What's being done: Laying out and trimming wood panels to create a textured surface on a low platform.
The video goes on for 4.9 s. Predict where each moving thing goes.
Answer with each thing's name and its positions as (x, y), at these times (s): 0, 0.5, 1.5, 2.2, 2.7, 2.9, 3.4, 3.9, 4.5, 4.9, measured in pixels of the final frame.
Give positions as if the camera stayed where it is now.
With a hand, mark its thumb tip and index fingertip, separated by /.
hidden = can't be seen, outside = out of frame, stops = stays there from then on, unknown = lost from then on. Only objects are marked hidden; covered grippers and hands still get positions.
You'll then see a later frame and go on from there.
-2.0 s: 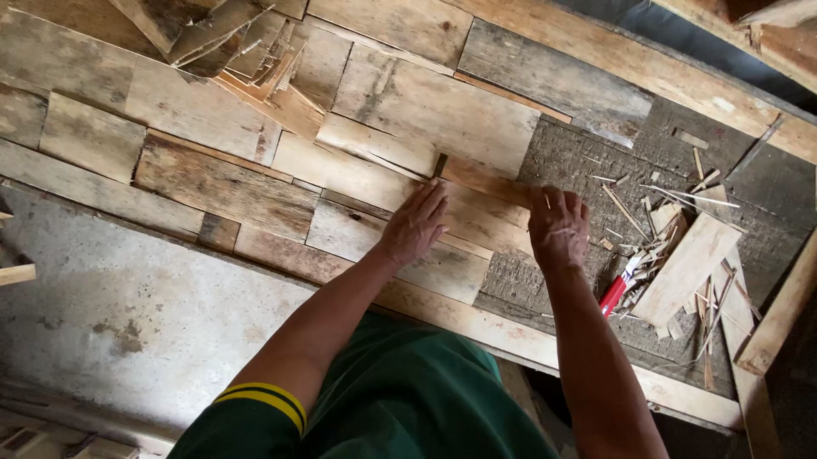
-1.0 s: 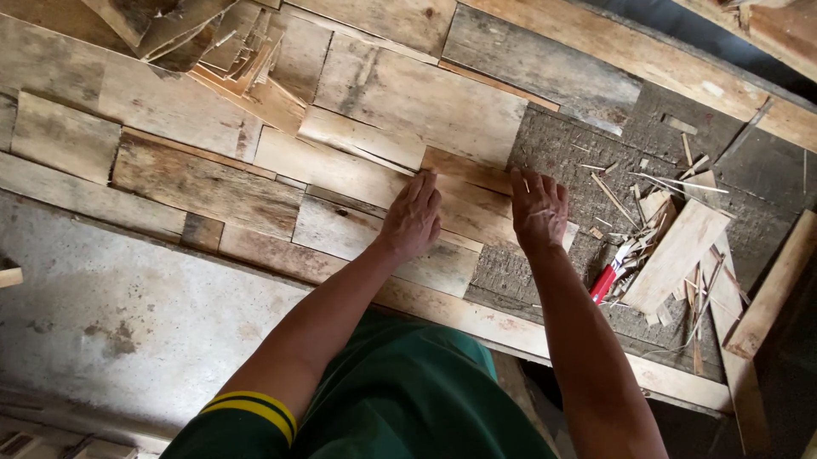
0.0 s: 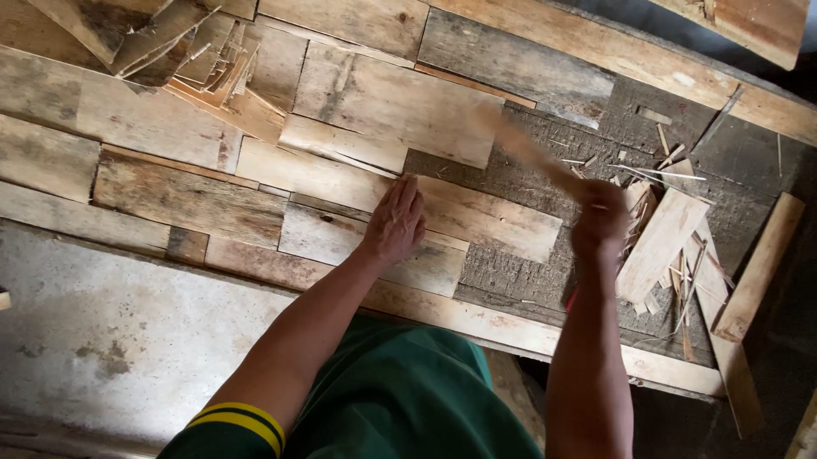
narrow wood strip: (536, 156) (517, 256) (508, 215) (464, 172) stops
right hand: (595, 203)/(589, 186) (489, 230)/(490, 208) (527, 239)/(539, 219) (496, 192)/(496, 169) (510, 184)/(512, 169) (535, 188)/(534, 183) (532, 186)/(532, 183) (527, 188)/(532, 186) stops

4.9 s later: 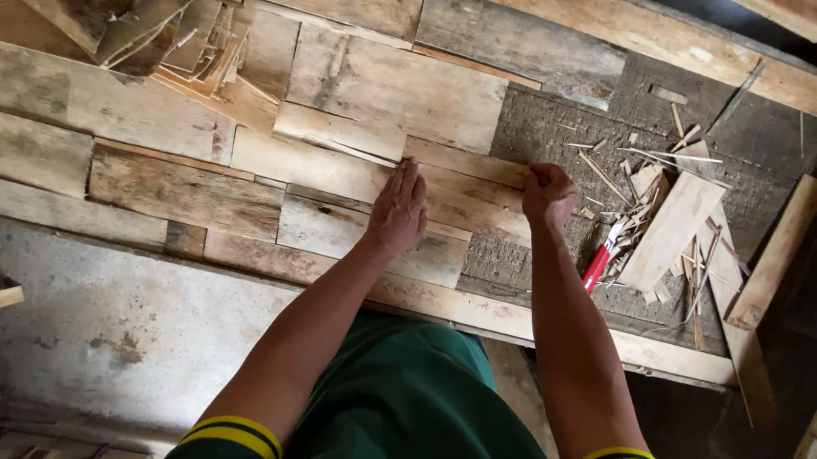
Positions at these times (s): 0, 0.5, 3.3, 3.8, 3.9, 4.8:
red utility knife: (600, 260) (600, 260) (600, 260) (586, 279) (585, 280) (720, 295)
right hand: (528, 174)/(534, 170) (530, 174)/(533, 169) (462, 264)/(487, 237) (563, 313)/(594, 314) (571, 311)/(594, 312) (699, 310)/(734, 317)

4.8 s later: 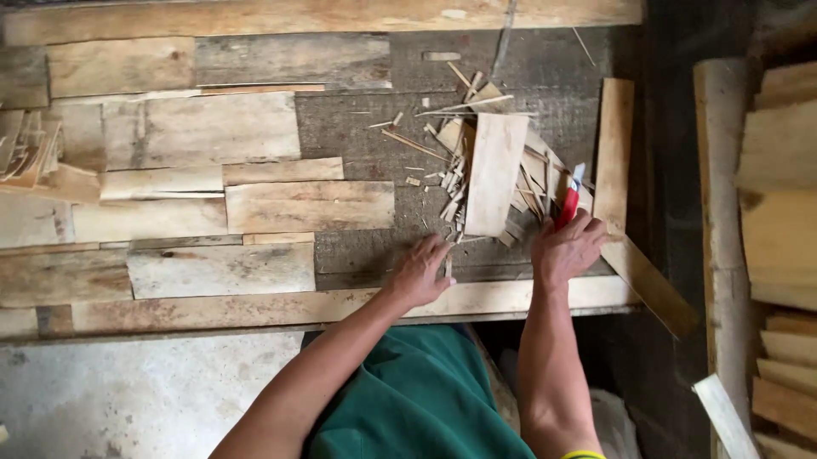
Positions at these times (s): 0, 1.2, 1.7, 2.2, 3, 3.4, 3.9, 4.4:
red utility knife: (569, 201) hidden hidden (537, 205) stops
pale and orange wood panel: (497, 175) (543, 194) (533, 183) (365, 203) (247, 223) (270, 232) (276, 232) (345, 226)
pile of wood scraps and splinters: (458, 153) (478, 153) (482, 168) (493, 171) (502, 174) (502, 168) (512, 174) (512, 174)
left hand: (452, 283)/(446, 242) (428, 135)/(380, 95) (433, 171)/(414, 146) (353, 204)/(362, 208) (237, 239)/(248, 253) (256, 245)/(266, 256) (262, 245)/(271, 254) (335, 232)/(339, 233)
right hand: (546, 221)/(577, 215) (495, 232)/(557, 215) (488, 220)/(545, 201) (471, 184)/(473, 183) (416, 179)/(432, 145) (375, 148)/(381, 107) (340, 153)/(333, 117) (511, 145)/(512, 138)

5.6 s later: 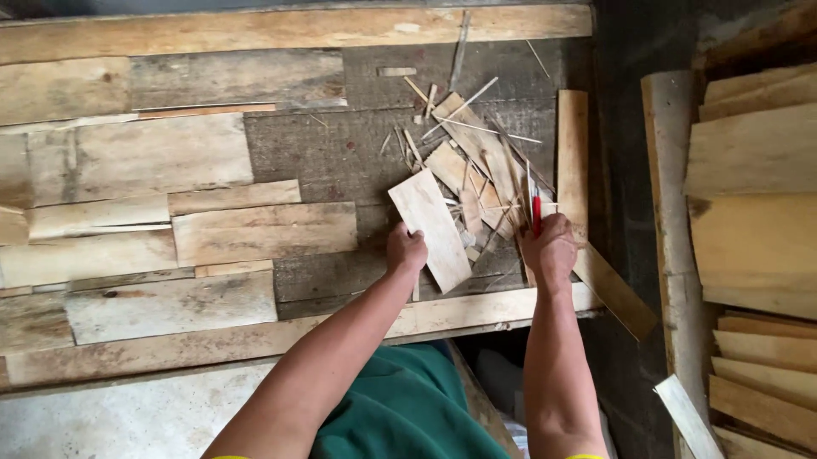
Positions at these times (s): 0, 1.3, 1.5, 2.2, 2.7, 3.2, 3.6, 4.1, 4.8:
pale and orange wood panel: (430, 231) (412, 220) (378, 220) (322, 184) (317, 183) (321, 185) (318, 184) (318, 174) (337, 205)
left hand: (422, 232)/(419, 227) (392, 223)/(392, 218) (370, 229)/(366, 225) (246, 245)/(245, 210) (263, 238)/(256, 207) (262, 245)/(273, 207) (263, 248)/(276, 207) (257, 243)/(272, 205) (268, 243)/(259, 214)
right hand: (529, 229)/(549, 221) (424, 235)/(433, 213) (371, 258)/(385, 204) (340, 208)/(331, 160) (331, 203)/(322, 159) (334, 205)/(322, 156) (335, 206)/(319, 159) (339, 196)/(323, 157) (352, 183)/(346, 180)

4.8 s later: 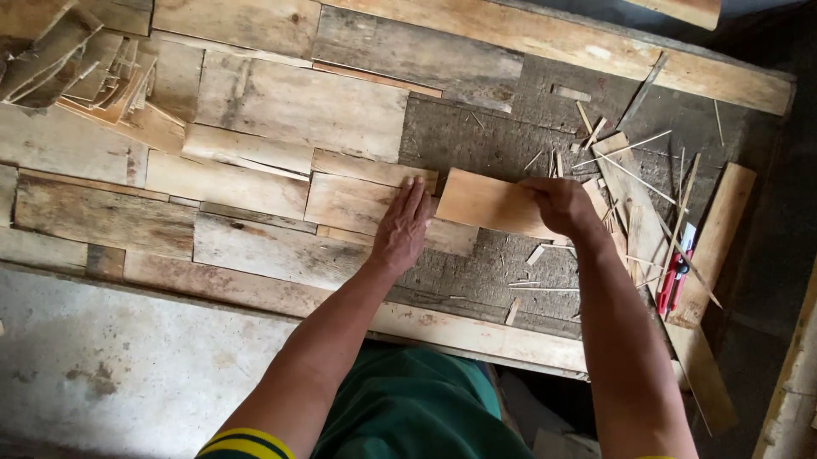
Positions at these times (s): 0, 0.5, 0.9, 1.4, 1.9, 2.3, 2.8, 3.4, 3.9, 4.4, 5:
pale and orange wood panel: (503, 207) (497, 201) (497, 202) (519, 205) (578, 227) (498, 270) (450, 214) (483, 151) (474, 134) stops
left hand: (423, 220)/(424, 190) (407, 215)/(437, 187) (408, 216)/(437, 187) (410, 217)/(425, 188) (409, 223)/(423, 191) (432, 206)/(452, 218) (387, 193)/(387, 176) (387, 150)/(395, 120) (390, 146)/(402, 115) (405, 143)/(402, 114) (413, 153)/(403, 116)
right hand: (531, 192)/(521, 186) (515, 182)/(515, 181) (525, 221)/(528, 177) (543, 236)/(553, 195) (567, 267)/(607, 241) (537, 298)/(558, 249) (526, 225)/(529, 205) (539, 166)/(550, 160) (528, 151)/(540, 144) stops

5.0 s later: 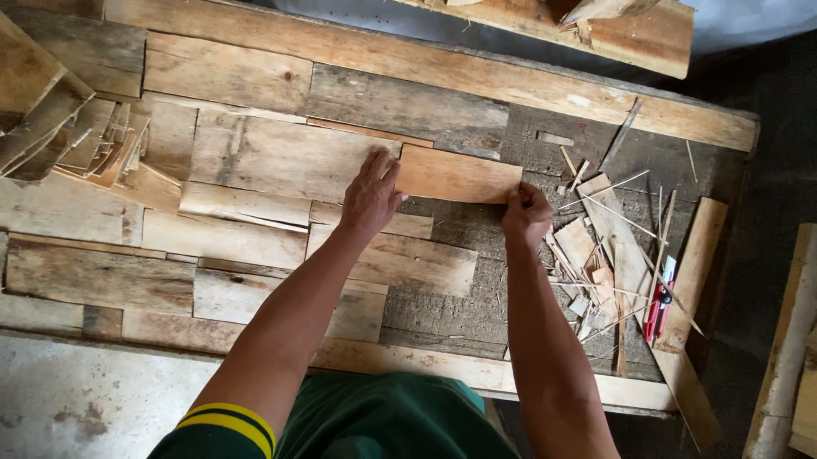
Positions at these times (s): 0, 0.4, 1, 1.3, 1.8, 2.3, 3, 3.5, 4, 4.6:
pale and orange wood panel: (460, 176) (478, 184) (558, 303) (507, 326) (509, 339) (626, 274) (634, 198) stops
wide grey-beige wood panel: hidden hidden hidden hidden hidden hidden hidden hidden (788, 409) (469, 322)
left hand: (405, 196)/(395, 162) (387, 182)/(394, 155) (433, 297)/(428, 311) (436, 347)/(437, 333) (443, 367)/(439, 363) (426, 404)/(420, 389) (463, 386)/(460, 370) (458, 374)/(453, 362) (432, 367)/(433, 356) (402, 324)/(402, 303)
right hand: (513, 190)/(520, 185) (538, 204)/(537, 207) (628, 297)/(620, 301) (575, 316)/(567, 320) (499, 365)/(503, 359) (610, 306)/(620, 296) outside unknown

